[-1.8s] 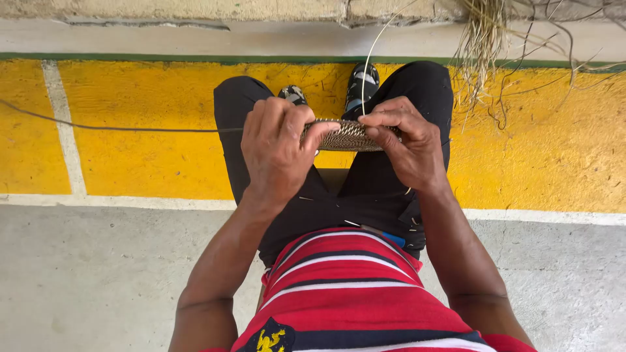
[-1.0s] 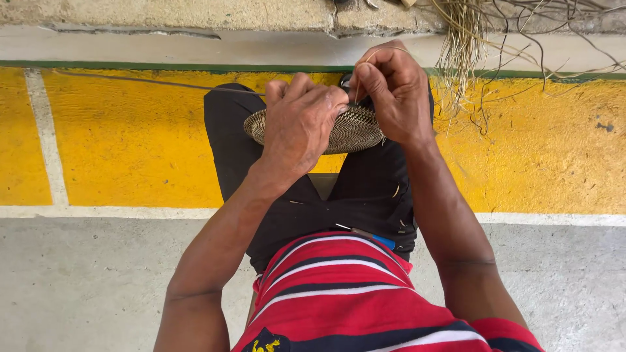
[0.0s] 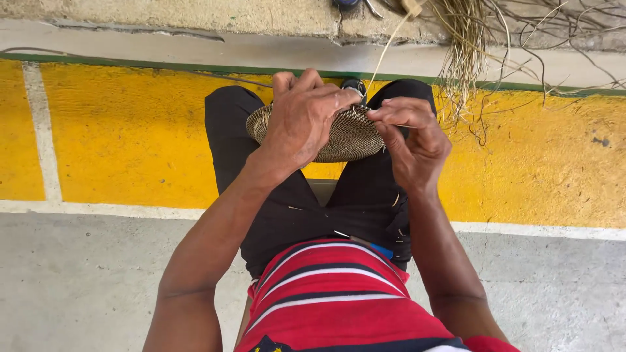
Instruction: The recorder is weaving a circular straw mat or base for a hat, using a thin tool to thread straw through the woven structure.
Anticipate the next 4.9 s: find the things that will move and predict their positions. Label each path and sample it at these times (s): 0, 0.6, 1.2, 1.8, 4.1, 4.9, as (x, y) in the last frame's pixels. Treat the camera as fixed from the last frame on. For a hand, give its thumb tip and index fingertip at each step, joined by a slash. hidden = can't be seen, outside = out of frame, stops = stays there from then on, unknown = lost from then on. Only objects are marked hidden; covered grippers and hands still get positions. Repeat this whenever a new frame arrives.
round woven straw mat: (321, 131) (321, 128) (328, 150) (327, 148) (324, 137) (323, 138)
pale straw weaving strand: (385, 51) (391, 44) (448, 177) (385, 220) hidden (382, 64)
left hand: (345, 107)/(359, 94) (343, 106)/(361, 93) (337, 151)/(347, 131) (330, 144)/(340, 137) (339, 107)/(352, 99) (334, 110)/(357, 97)
right hand: (377, 124)/(388, 121) (383, 113)/(394, 109) (358, 154)/(363, 144) (353, 132)/(347, 129) unknown

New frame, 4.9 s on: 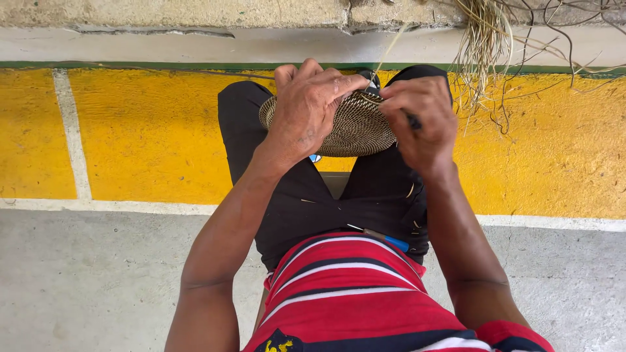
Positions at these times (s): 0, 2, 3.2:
pale straw weaving strand: (393, 44) (412, 69) (403, 27)
right hand: (385, 102)/(393, 99) outside (374, 98)/(382, 95)

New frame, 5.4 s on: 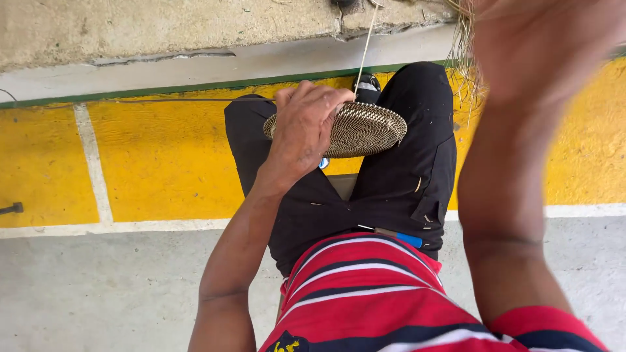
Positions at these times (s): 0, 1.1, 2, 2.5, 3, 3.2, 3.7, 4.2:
round woven straw mat: (335, 129) (333, 134) (340, 128) (349, 126) (341, 129) (339, 131) stops
pale straw weaving strand: (367, 47) (429, 93) (374, 159) (372, 117) (369, 52) (363, 34) (425, 22) (428, 70)
left hand: (337, 109)/(353, 95) (339, 111)/(356, 95) (344, 116)/(358, 103) (346, 113)/(361, 107) (338, 111)/(353, 98) stops
right hand: outside (359, 122)/(362, 112) (362, 95)/(355, 88) unknown

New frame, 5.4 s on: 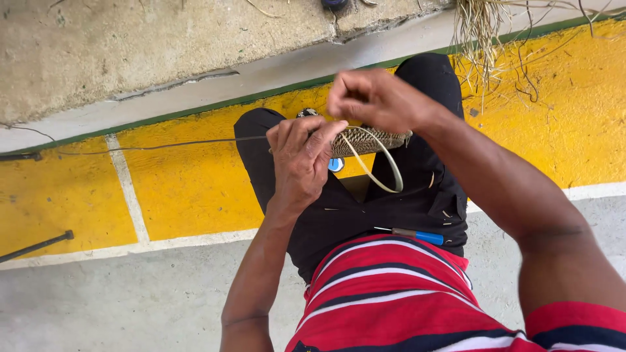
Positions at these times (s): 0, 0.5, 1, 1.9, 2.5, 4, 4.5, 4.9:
round woven straw mat: (342, 142) (345, 140) (337, 137) (341, 168) (338, 167) (338, 137) stops
pale straw weaving strand: (393, 188) (387, 126) (315, 76) (353, 108) (369, 108) (363, 93) (360, 59) (404, 22)
left hand: (332, 139)/(343, 124) (338, 138)/(350, 119) (331, 127)/(340, 114) (327, 186)/(323, 177) (305, 169)/(303, 166) (341, 120)/(347, 114) (335, 116)/(354, 100) (335, 118)/(355, 100)
right hand: (335, 106)/(337, 106) (341, 85)/(336, 92) (296, 3)/(297, 7) (385, 185)/(375, 168) (385, 185)/(361, 174) (372, 73)/(373, 82) (393, 119)/(402, 98) (391, 113)/(396, 104)

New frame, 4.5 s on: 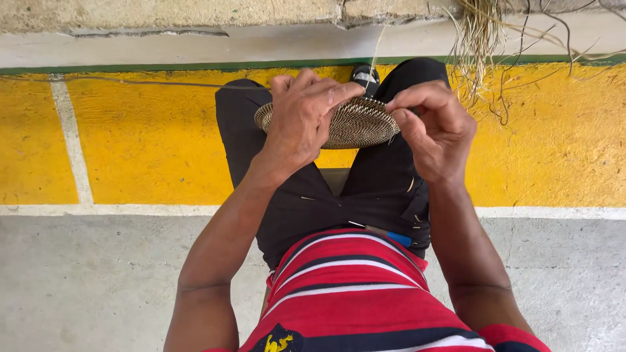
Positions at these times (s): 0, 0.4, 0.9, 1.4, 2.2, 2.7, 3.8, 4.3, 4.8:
pale straw weaving strand: (378, 47) (430, 17) (428, 99) (385, 177) (396, 115) (406, 57) (371, 191) (361, 149) hidden
left hand: (338, 102)/(361, 89) (337, 104)/(362, 89) (339, 108)/(365, 92) (345, 109)/(363, 100) (348, 114)/(366, 108) (342, 112)/(357, 101) (345, 115)/(363, 102) (346, 113)/(363, 101) (342, 112)/(358, 105)
right hand: (398, 115)/(412, 96) (397, 109)/(404, 101) (368, 115)/(372, 111) (359, 83)/(355, 82) unknown

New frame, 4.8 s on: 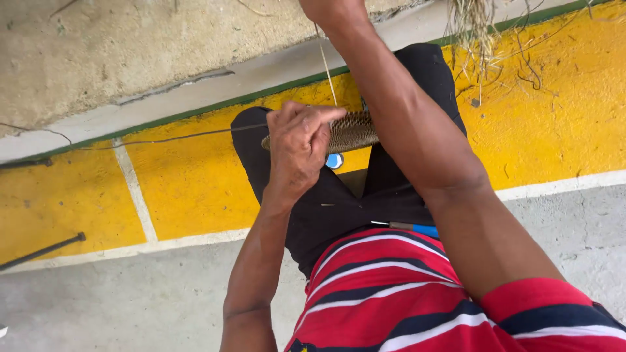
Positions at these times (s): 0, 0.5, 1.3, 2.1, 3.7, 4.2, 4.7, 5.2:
round woven straw mat: (335, 134) (329, 131) (329, 135) (335, 132) (329, 133) (330, 135) (327, 138) (323, 160)
pale straw weaving strand: hidden hidden (381, 97) hidden (336, 89) (363, 50) (371, 89) (416, 179)
left hand: (332, 122)/(344, 114) (329, 119)/(337, 105) (329, 118)/(339, 100) (336, 122)/(345, 111) (327, 118)/(330, 105) (324, 121)/(333, 104) (326, 123)/(333, 103) (340, 162)/(348, 133)

